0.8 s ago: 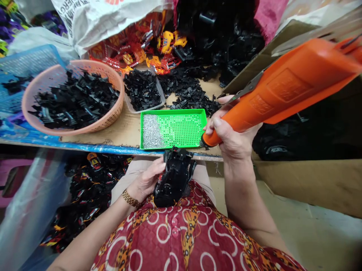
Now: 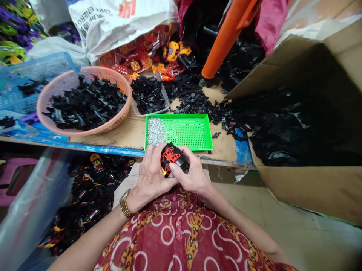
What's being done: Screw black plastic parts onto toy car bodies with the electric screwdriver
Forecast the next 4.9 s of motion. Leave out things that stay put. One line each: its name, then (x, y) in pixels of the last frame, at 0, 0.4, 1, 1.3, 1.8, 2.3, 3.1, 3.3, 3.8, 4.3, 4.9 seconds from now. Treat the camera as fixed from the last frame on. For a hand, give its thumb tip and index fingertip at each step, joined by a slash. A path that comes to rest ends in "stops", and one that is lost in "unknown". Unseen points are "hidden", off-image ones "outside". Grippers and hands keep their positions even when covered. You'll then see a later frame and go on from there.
yellow and red toy car: (173, 161) (162, 176) (147, 173) (144, 170) (135, 173) (135, 172) (152, 180) (152, 181) (161, 182) stops
black plastic spoiler: hidden hidden hidden hidden hidden hidden (152, 142) (155, 152) (168, 153) (166, 156) (166, 158)
left hand: (176, 169)/(170, 146) (163, 162)/(163, 148) (146, 155)/(146, 151) (138, 152)/(144, 152) (131, 155)/(140, 153) (131, 154)/(139, 153) (153, 159)/(156, 156) (153, 161)/(154, 155) (164, 167)/(162, 160) (164, 166)/(159, 154) (166, 164)/(163, 163)
right hand: (169, 167)/(172, 156) (167, 161)/(168, 160) (158, 132)/(159, 129) (147, 119)/(147, 116) (108, 103)/(107, 105) (103, 94)/(108, 99) (155, 133)/(149, 134) (164, 151)/(160, 153) (172, 152)/(177, 156) (169, 157)/(175, 160) (170, 161)/(179, 166)

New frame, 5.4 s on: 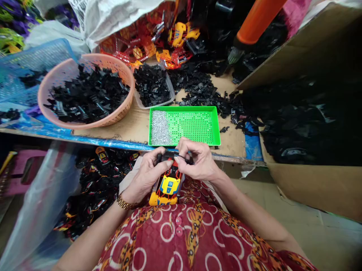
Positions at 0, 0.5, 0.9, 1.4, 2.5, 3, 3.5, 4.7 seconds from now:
left hand: (174, 161)/(169, 161) (172, 160)/(169, 159) (172, 162)/(169, 155) (175, 160)/(172, 158) (173, 161)/(169, 163) (174, 163)/(167, 166) (173, 165)/(166, 167) (171, 166)/(164, 169)
right hand: (176, 159)/(188, 162) (177, 157)/(189, 161) (179, 159)/(188, 162) (179, 159)/(188, 159) (180, 161)/(182, 157) (180, 165)/(178, 157) (182, 169)/(182, 159) (176, 167)/(179, 160)

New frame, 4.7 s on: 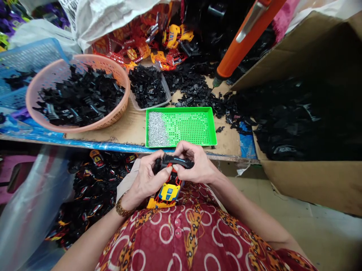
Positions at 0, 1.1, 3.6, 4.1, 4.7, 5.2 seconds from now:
yellow and red toy car: (168, 188) (164, 184) hidden hidden (199, 270) (180, 190)
black plastic spoiler: (176, 160) (169, 156) hidden hidden (221, 227) (187, 157)
left hand: (170, 167)/(163, 170) (168, 161)/(164, 162) unknown

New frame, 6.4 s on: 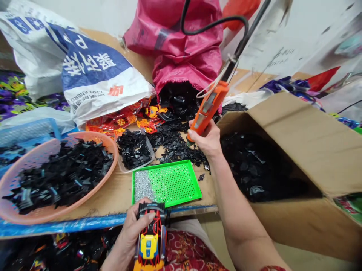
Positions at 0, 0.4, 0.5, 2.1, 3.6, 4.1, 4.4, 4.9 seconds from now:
orange electric screwdriver: (207, 111) (220, 125) (215, 129) (188, 146) (202, 222) (194, 231) (197, 227) (196, 221)
yellow and red toy car: (150, 242) (153, 238) (151, 235) (157, 236) (158, 246) stops
black plastic spoiler: (152, 207) (155, 203) (152, 199) (160, 202) (159, 208) stops
left hand: (155, 213)/(149, 215) (159, 209)/(151, 209) (158, 204)/(151, 205) (163, 206)/(158, 207) (162, 213)/(157, 215) (164, 214)/(161, 213) (163, 215)/(159, 214) (162, 214)/(159, 211)
right hand: (186, 133)/(195, 121) (201, 151)/(189, 130) (195, 151)/(183, 129) (170, 153)/(175, 145) (187, 216)/(191, 181) (176, 217)/(180, 185) (175, 218)/(180, 193) (179, 213)/(184, 183)

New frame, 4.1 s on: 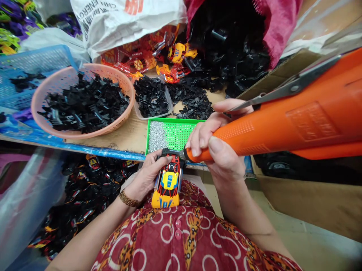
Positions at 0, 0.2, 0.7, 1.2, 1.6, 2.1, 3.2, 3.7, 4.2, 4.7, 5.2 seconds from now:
orange electric screwdriver: (288, 122) (282, 130) (283, 123) hidden hidden hidden hidden hidden (321, 118) hidden hidden
left hand: (177, 158)/(173, 158) (176, 159)/(171, 158) (175, 158)/(172, 156) (174, 165)/(175, 153) (180, 162)/(184, 158) (179, 161)/(184, 158) (181, 162)/(184, 161) (181, 163)/(184, 161) (171, 158)/(173, 153) (172, 160)/(173, 160) (175, 159)/(175, 159)
right hand: (207, 142)/(218, 109) (202, 148)/(212, 125) (211, 140)/(225, 109) (248, 127)/(280, 87) unknown

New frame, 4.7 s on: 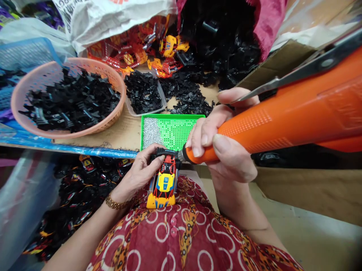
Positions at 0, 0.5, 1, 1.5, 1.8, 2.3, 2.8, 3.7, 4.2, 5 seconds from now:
orange electric screwdriver: (288, 119) (289, 120) (283, 131) (301, 98) (261, 81) (232, 78) (220, 84) (216, 86) (215, 85) (273, 72)
yellow and red toy car: (165, 181) (166, 181) (166, 184) (163, 182) (162, 178) (160, 173) (160, 173) (161, 173) (161, 175) (164, 171)
black plastic spoiler: (167, 152) (168, 152) (168, 155) (167, 154) (167, 152) (162, 148) (162, 148) (163, 147) (163, 148) (162, 144)
left hand: (167, 156)/(168, 156) (169, 155)/(169, 155) (166, 158)/(166, 159) (164, 159)/(167, 156) (162, 158)/(166, 154) (160, 152)/(161, 152) (160, 151)/(161, 153) (160, 151)/(162, 152) (160, 154)/(161, 154) (160, 154)/(161, 153)
right hand: (209, 140)/(223, 97) (204, 142)/(219, 102) (196, 147)/(212, 124) (232, 110)/(254, 81) (207, 101)/(219, 86) (195, 92)/(206, 81) (189, 96)/(199, 86) (185, 101)/(194, 90) (183, 100)/(191, 91) (217, 86)/(239, 64)

